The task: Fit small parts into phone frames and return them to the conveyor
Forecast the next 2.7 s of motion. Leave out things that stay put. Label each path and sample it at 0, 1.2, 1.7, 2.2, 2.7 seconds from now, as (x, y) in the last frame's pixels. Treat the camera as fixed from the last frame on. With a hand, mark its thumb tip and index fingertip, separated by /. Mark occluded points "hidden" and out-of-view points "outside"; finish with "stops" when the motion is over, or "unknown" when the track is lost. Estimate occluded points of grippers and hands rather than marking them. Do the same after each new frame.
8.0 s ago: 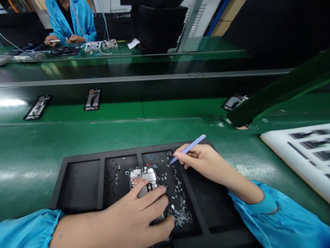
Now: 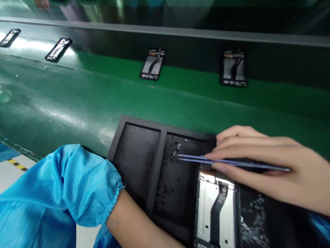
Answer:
purple tweezers: (232, 163) (238, 148) (230, 150) (293, 148) (280, 148)
black phone frame with flex cable: hidden hidden hidden (226, 206) (216, 207)
right hand: (210, 169)/(202, 165) (212, 151)/(205, 149) (211, 152)/(203, 149) (265, 146)/(245, 157) (268, 145)/(250, 157)

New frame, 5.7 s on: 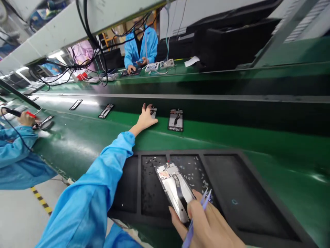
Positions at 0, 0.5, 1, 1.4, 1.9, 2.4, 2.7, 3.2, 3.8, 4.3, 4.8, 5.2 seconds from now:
purple tweezers: (197, 217) (219, 223) (245, 229) (269, 236) (261, 233) (290, 238) (214, 181) (203, 176) (219, 169) (194, 167) (192, 167) (199, 166)
black phone frame with flex cable: (152, 112) (192, 111) stops
black phone frame with flex cable: (177, 192) (177, 200) (177, 200) (188, 221) (186, 221) (190, 224) (192, 225) (194, 225) stops
left hand: (155, 121)/(151, 106) (158, 138)/(159, 135) (176, 166)/(180, 163) outside outside outside outside outside outside outside stops

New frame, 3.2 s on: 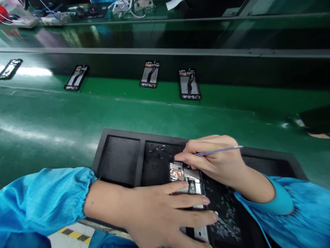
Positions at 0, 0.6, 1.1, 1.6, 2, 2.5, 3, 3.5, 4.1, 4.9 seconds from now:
purple tweezers: (214, 152) (247, 138) (194, 140) (191, 140) (202, 137) (217, 147) (205, 146) (205, 142) (229, 129) (264, 108)
black phone frame with flex cable: (188, 200) (188, 199) (189, 196) (188, 197) (187, 198) (187, 201) (186, 204) (185, 204) (182, 203) (180, 202)
left hand: outside outside outside outside outside outside/(193, 246) (168, 154)/(172, 159) (172, 160)/(179, 163) (174, 161)/(174, 159) (176, 164)/(174, 160)
right hand: (174, 155)/(186, 164) (189, 133)/(190, 145) (173, 145)/(174, 152) (172, 144)/(176, 156) (178, 137)/(181, 151) (184, 148)/(196, 163) (180, 151)/(187, 161) (183, 144)/(190, 158) (204, 123)/(206, 147) (243, 95)/(227, 122)

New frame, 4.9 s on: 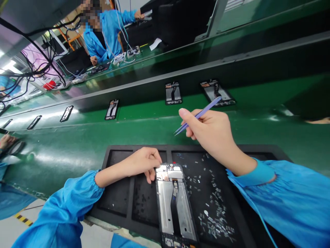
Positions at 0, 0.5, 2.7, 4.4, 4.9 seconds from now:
purple tweezers: (198, 116) (210, 106) (218, 222) (237, 155) (226, 148)
black phone frame with flex cable: (175, 205) (176, 206) (174, 225) hidden (171, 200)
black phone frame with flex cable: (218, 92) (218, 92) (162, 194) hidden (176, 220)
left hand: (161, 167)/(160, 164) (166, 166)/(161, 164) (158, 118)/(160, 113) unknown
right hand: (179, 110)/(184, 128) (197, 99)/(192, 99) (183, 218)/(203, 217) (215, 153)/(218, 162) (209, 146)/(221, 164)

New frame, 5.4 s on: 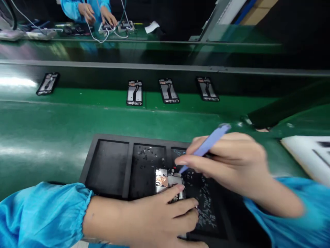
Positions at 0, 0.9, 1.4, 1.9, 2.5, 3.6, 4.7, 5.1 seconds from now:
purple tweezers: (205, 147) (182, 155) (185, 151) (176, 147) (163, 156) (192, 159) (192, 158) (190, 157)
left hand: outside/(208, 247) outside (179, 246)/(206, 246) (178, 242)/(207, 247) (182, 236)/(191, 231) outside/(207, 241) stops
right hand: (173, 159)/(187, 166) (163, 164)/(165, 162) (165, 159)/(169, 160) (160, 151)/(158, 151) (151, 161)/(146, 162) (168, 171)/(168, 167) (174, 168)/(168, 168) (173, 168)/(168, 167)

